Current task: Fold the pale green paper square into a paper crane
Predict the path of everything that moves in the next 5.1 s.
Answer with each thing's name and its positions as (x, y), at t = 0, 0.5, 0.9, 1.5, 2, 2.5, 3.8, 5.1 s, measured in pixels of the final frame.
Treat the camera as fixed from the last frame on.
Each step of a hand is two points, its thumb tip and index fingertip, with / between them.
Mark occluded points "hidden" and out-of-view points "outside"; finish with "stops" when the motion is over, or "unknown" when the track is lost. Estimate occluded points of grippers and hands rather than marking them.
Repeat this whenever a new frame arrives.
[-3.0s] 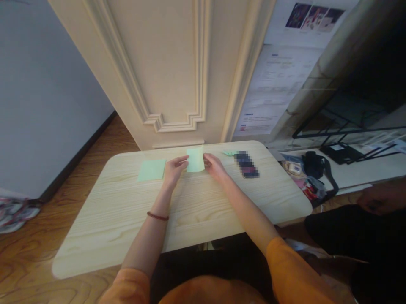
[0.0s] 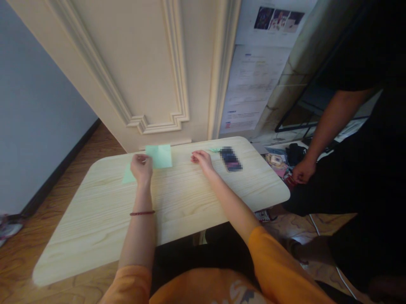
pale green paper square: (159, 156) (140, 170) (139, 170) (180, 160) (184, 161) (185, 160) (181, 157) (187, 158)
left hand: (151, 160)/(148, 159) (160, 163)/(147, 161) (156, 164)/(147, 163) (176, 154)/(176, 155) (179, 158)/(174, 159) (177, 157)/(173, 159) (180, 162)/(172, 149) (184, 159)/(183, 157)
right hand: (193, 153)/(193, 154) (191, 152)/(192, 154) (190, 152)/(192, 155) (190, 154)/(192, 151) (192, 153)/(194, 155) (193, 152)/(195, 153) (186, 165)/(186, 161) (186, 156)/(187, 153)

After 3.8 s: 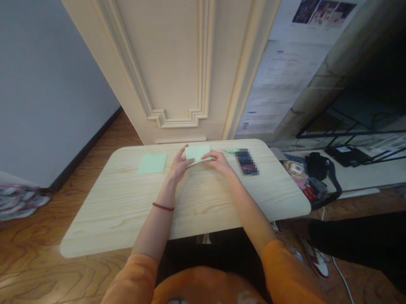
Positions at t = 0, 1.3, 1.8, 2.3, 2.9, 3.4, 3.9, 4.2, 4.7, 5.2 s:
pale green paper square: (198, 154) (204, 156) (204, 161) stops
left hand: (196, 159)/(188, 145) (202, 156)/(200, 155) (203, 153)/(200, 153) (200, 155)/(199, 155) (197, 153)/(195, 153) (200, 155)/(199, 154) stops
right hand: (202, 162)/(202, 159) (203, 154)/(204, 151) stops

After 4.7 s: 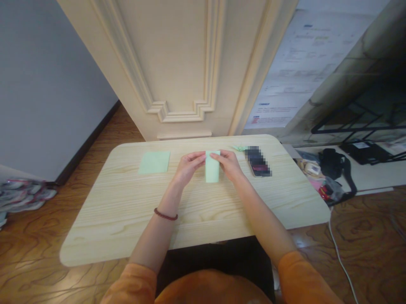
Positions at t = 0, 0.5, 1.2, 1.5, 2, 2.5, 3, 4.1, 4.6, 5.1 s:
pale green paper square: (213, 167) (212, 165) (210, 162) (210, 162) (209, 161) (212, 166) (212, 166) (207, 159) stops
right hand: (210, 155)/(211, 156) (210, 154)/(211, 154) (207, 158)/(208, 156) (207, 157)/(208, 156) (207, 158)/(207, 155) (211, 154)/(212, 154) (211, 154)/(212, 154) (205, 161)/(204, 159) stops

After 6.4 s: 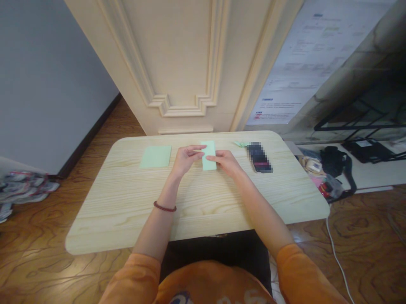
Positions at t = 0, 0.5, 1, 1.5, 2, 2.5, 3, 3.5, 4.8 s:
left hand: (206, 155)/(205, 147) (207, 154)/(203, 148) (210, 158)/(208, 153) (210, 158)/(209, 151) (208, 156)/(206, 149) (204, 153)/(201, 146) (203, 150)/(198, 144) (200, 149)/(195, 143) (200, 148)/(191, 139)
right hand: (206, 158)/(206, 157) (206, 158)/(206, 156) (211, 149)/(213, 151) (212, 149)/(213, 151) (211, 149)/(211, 152) (210, 149)/(213, 158) (210, 149)/(214, 158) (210, 148)/(216, 158) (216, 153)/(214, 155)

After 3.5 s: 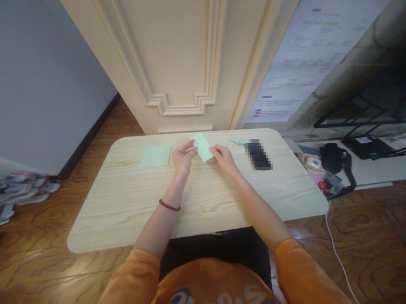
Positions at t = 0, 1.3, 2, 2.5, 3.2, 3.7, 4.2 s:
left hand: (199, 147)/(194, 141) (199, 146)/(190, 137) (203, 150)/(203, 150) (192, 150)/(193, 150) (203, 151)/(196, 144) (203, 153)/(194, 140) (205, 150)/(203, 144)
right hand: (209, 147)/(215, 157) (215, 151)/(213, 154) (209, 149)/(208, 151) (214, 146)/(213, 148) (214, 146)/(210, 143) (211, 153)/(208, 152) (210, 149)/(213, 147)

